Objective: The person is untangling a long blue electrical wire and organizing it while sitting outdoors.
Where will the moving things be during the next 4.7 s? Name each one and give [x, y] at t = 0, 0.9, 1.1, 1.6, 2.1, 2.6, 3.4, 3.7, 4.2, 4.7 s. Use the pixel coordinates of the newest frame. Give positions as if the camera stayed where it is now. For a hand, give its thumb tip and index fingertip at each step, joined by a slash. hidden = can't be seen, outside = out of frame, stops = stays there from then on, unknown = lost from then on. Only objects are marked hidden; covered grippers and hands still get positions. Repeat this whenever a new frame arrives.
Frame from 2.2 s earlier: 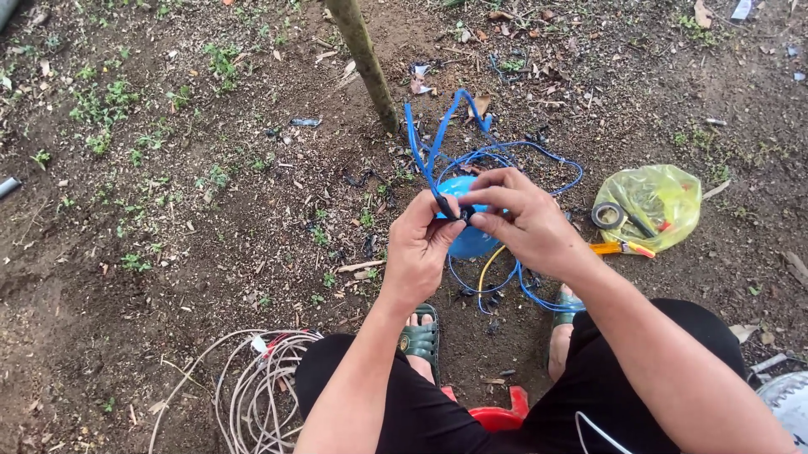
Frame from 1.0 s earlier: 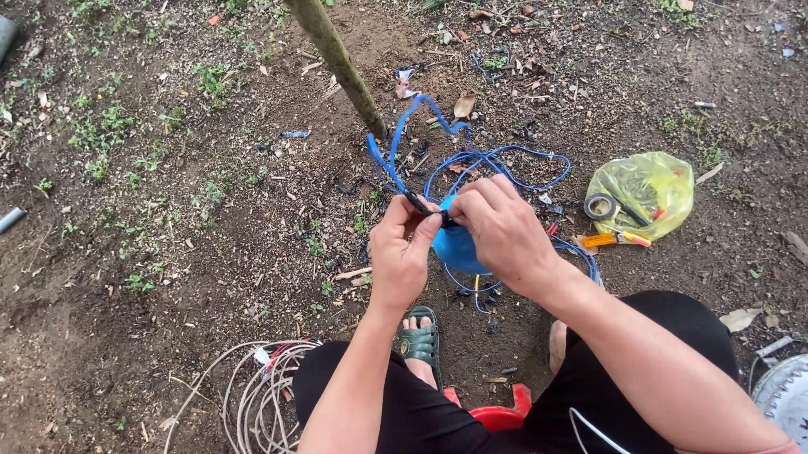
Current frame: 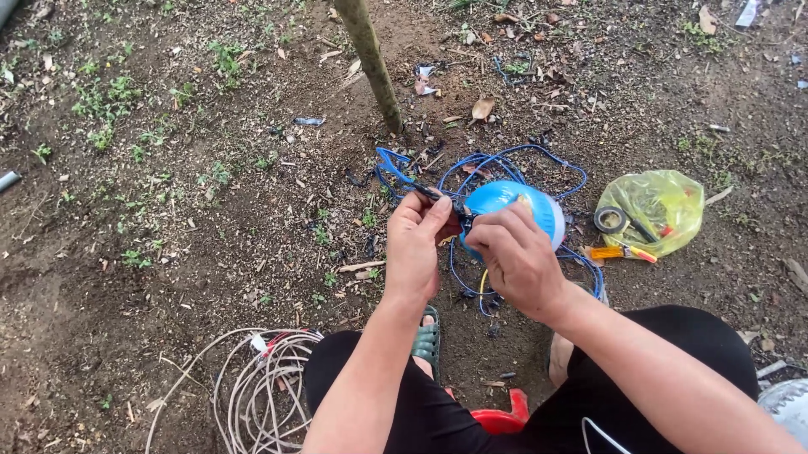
blue and white light bulb: [510, 212] [467, 219] [471, 231] [478, 263] [490, 254] [498, 259] [507, 225] [522, 214] [516, 266] [499, 240]
blue wire with black taped end: [400, 177] [399, 179] [406, 179] [418, 174] [411, 188] [406, 193] [420, 202] [437, 256] [428, 253] [412, 194]
left hand: [446, 200]/[445, 201] [455, 202]/[450, 196] [466, 211]/[459, 196] [483, 229]/[495, 206] [479, 202]/[488, 204] [475, 203]/[482, 206] [494, 211]/[502, 178] [514, 234]/[528, 194] [503, 213]/[503, 201] [471, 193]/[474, 208]
right hand: [471, 240]/[469, 241] [478, 212]/[474, 190] [482, 210]/[475, 198] [487, 220]/[482, 223] [498, 205]/[500, 207] [490, 232]/[491, 239] [537, 195]/[535, 197] [543, 188]/[534, 197] [509, 191]/[503, 206] [496, 214]/[491, 222]

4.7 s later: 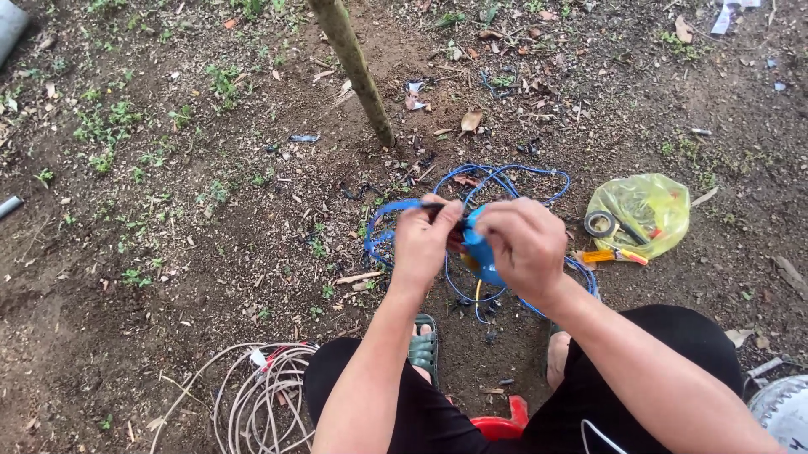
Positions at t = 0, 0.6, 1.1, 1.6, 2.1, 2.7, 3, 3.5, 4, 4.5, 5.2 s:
blue and white light bulb: [485, 247] [430, 222] [431, 203] [455, 236] [450, 258] [459, 230] [464, 240] [459, 223] [475, 233] [482, 228] [498, 289]
blue wire with black taped end: [400, 206] [341, 182] [341, 182] [380, 197] [405, 169] [385, 185] [388, 187] [381, 182] [389, 184] [401, 179] [429, 158]
left hand: [457, 203]/[461, 217] [395, 179]/[400, 196] [389, 177]/[400, 192] [433, 201]/[435, 212] [427, 209]/[438, 234] [441, 198]/[441, 211] [444, 196]/[447, 210] [431, 189]/[439, 212] [468, 235]/[451, 201] [468, 246]/[448, 183] [450, 221]/[460, 202]
right hand: [479, 222]/[476, 230] [449, 284]/[427, 252] [462, 223]/[460, 201] [449, 246]/[448, 219] [442, 238]/[442, 205] [470, 217]/[477, 231] [470, 222]/[472, 237] [441, 296]/[440, 300] [459, 258]/[462, 217] [464, 250]/[471, 214] [481, 264]/[479, 231]

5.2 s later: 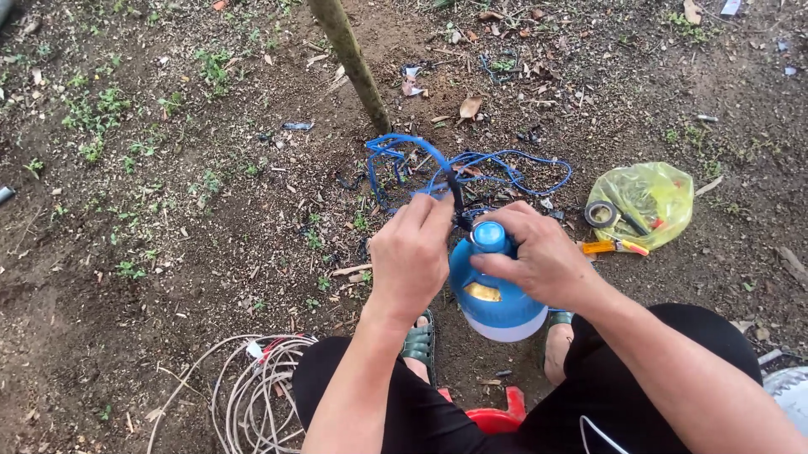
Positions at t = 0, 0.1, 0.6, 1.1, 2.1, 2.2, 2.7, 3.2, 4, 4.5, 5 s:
blue and white light bulb: [496, 285] [503, 275] [512, 306] [491, 305] [471, 297] [464, 291] [467, 263] [475, 228] [438, 224] [460, 248] [476, 252]
blue wire with black taped end: [425, 149] [414, 188] [415, 208] [420, 193] [414, 205] [416, 210] [392, 194] [384, 185] [370, 189] [397, 198] [420, 197]
left hand: [447, 216]/[457, 195] [456, 228]/[458, 230] [447, 229]/[456, 229] [467, 226]/[422, 161] [469, 253]/[472, 243] [465, 254]/[470, 250] [443, 210]/[450, 214] [433, 189]/[441, 199] [421, 192]/[423, 214] [443, 210]/[448, 218] [467, 226]/[469, 207]
right hand: [479, 259]/[477, 225] [482, 257]/[477, 222] [484, 285]/[476, 262] [471, 287]/[458, 266] [462, 297]/[453, 263] [462, 284]/[459, 260] [476, 228]/[472, 226] [461, 254]/[459, 253] [458, 267]/[443, 263] [453, 249]/[450, 225] [465, 234]/[464, 236]

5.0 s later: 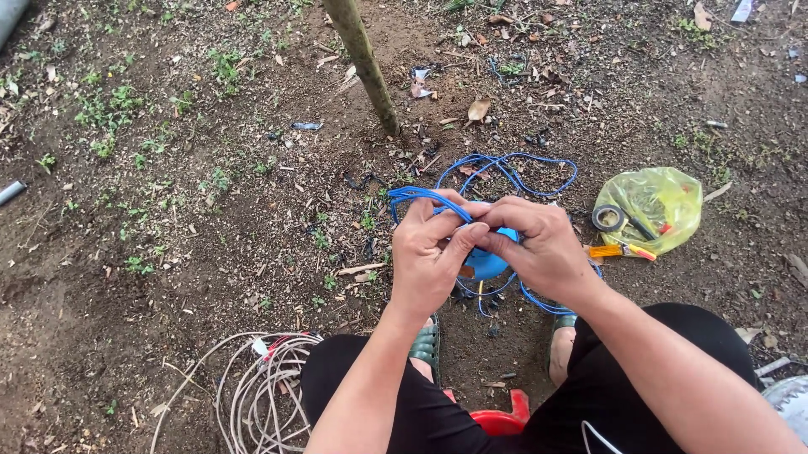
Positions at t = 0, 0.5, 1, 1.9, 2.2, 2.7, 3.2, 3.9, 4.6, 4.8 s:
blue and white light bulb: [486, 251] [490, 243] [480, 259] [472, 281] [477, 265] [481, 261] [457, 264] [444, 215] [447, 296] [459, 321]
blue wire with black taped end: [431, 195] [441, 201] [428, 217] [451, 207] [424, 206] [427, 200] [396, 185] [390, 179] [445, 208] [448, 213]
left hand: [477, 224]/[480, 206] [477, 221]/[479, 227] [464, 235]/[455, 185] [485, 256]/[511, 229] [458, 235]/[484, 232] [467, 218]/[478, 230] [423, 180]/[441, 203] [426, 186]/[436, 208] [448, 242]/[445, 273] [453, 245]/[465, 269]
right hand: [475, 233]/[474, 235] [493, 232]/[487, 241] [479, 253]/[468, 256] [473, 249]/[478, 242] [474, 251]/[489, 243] [488, 234]/[510, 235] [474, 233]/[488, 249] [475, 244]/[471, 220] [433, 299]/[449, 268] [435, 313]/[444, 285]

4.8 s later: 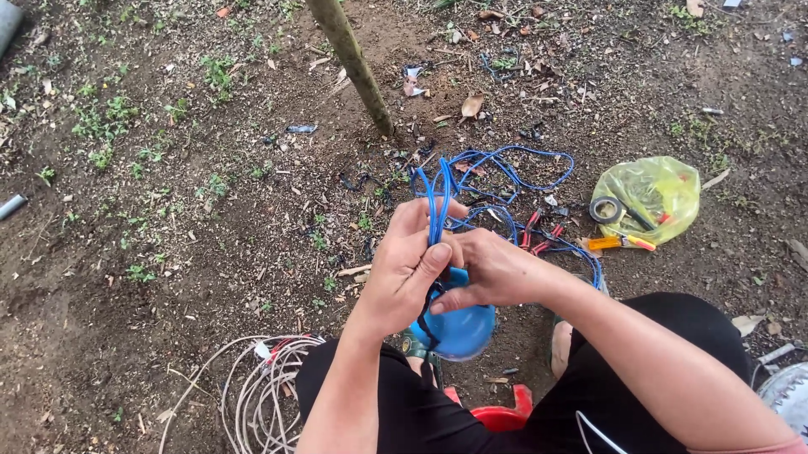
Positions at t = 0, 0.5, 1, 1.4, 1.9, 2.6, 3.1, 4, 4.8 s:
blue and white light bulb: [453, 319] [462, 316] [476, 259] [460, 257] [487, 256] [467, 282] [466, 280] [473, 249] [483, 262]
blue wire with black taped end: [437, 212] [482, 249] [424, 203] [396, 184] [417, 189] [424, 191] [404, 190] [408, 188] [473, 144]
left hand: [443, 244]/[457, 267] [485, 289]/[476, 306] [437, 227]/[446, 259] [403, 181]/[419, 212] [484, 252]/[461, 184] [489, 255]/[482, 197] [459, 243]/[452, 194] [452, 223]/[439, 170] [493, 238]/[472, 187]
right hand: [431, 312]/[439, 283] [454, 307]/[454, 289] [469, 254]/[476, 245] [472, 250]/[496, 253] [495, 234]/[505, 244] [498, 218]/[507, 234] [487, 225]/[492, 236] [464, 229]/[460, 212] [498, 196]/[495, 204]

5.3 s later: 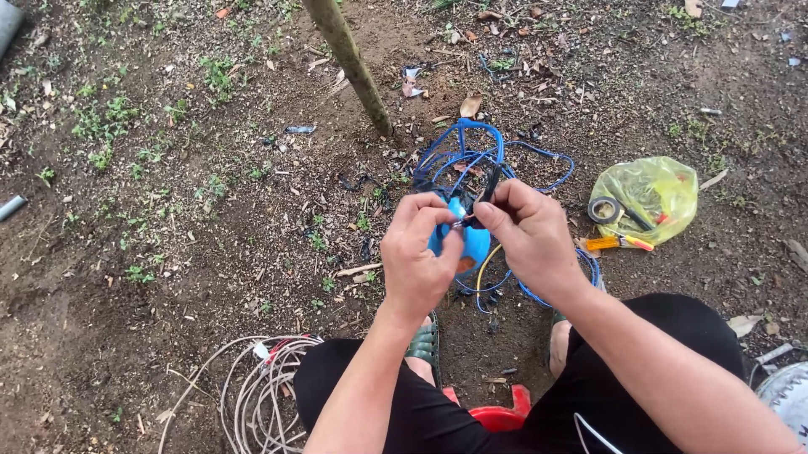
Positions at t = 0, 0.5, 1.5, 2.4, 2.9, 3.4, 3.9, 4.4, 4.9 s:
blue and white light bulb: [463, 240] [470, 232] [308, 242] [298, 299] [310, 306] stops
blue wire with black taped end: [490, 136] [519, 101] [537, 91] [472, 156] [431, 209] [483, 212] [502, 233] [471, 208] [503, 216]
left hand: [457, 226]/[455, 226] [431, 215]/[436, 225] [263, 239]/[267, 237] [294, 334]/[286, 341] [296, 262]/[280, 241] [473, 227]/[484, 223] [489, 241]/[498, 250] [461, 210]/[468, 214] [482, 226]/[492, 217]
right hand: [483, 203]/[486, 216] [514, 161]/[522, 169] [546, 167]/[544, 168] [505, 214]/[503, 206] [478, 237]/[467, 233] [527, 223]/[492, 195] [534, 181]/[529, 181] [494, 244]/[500, 239] [539, 222]/[533, 245]

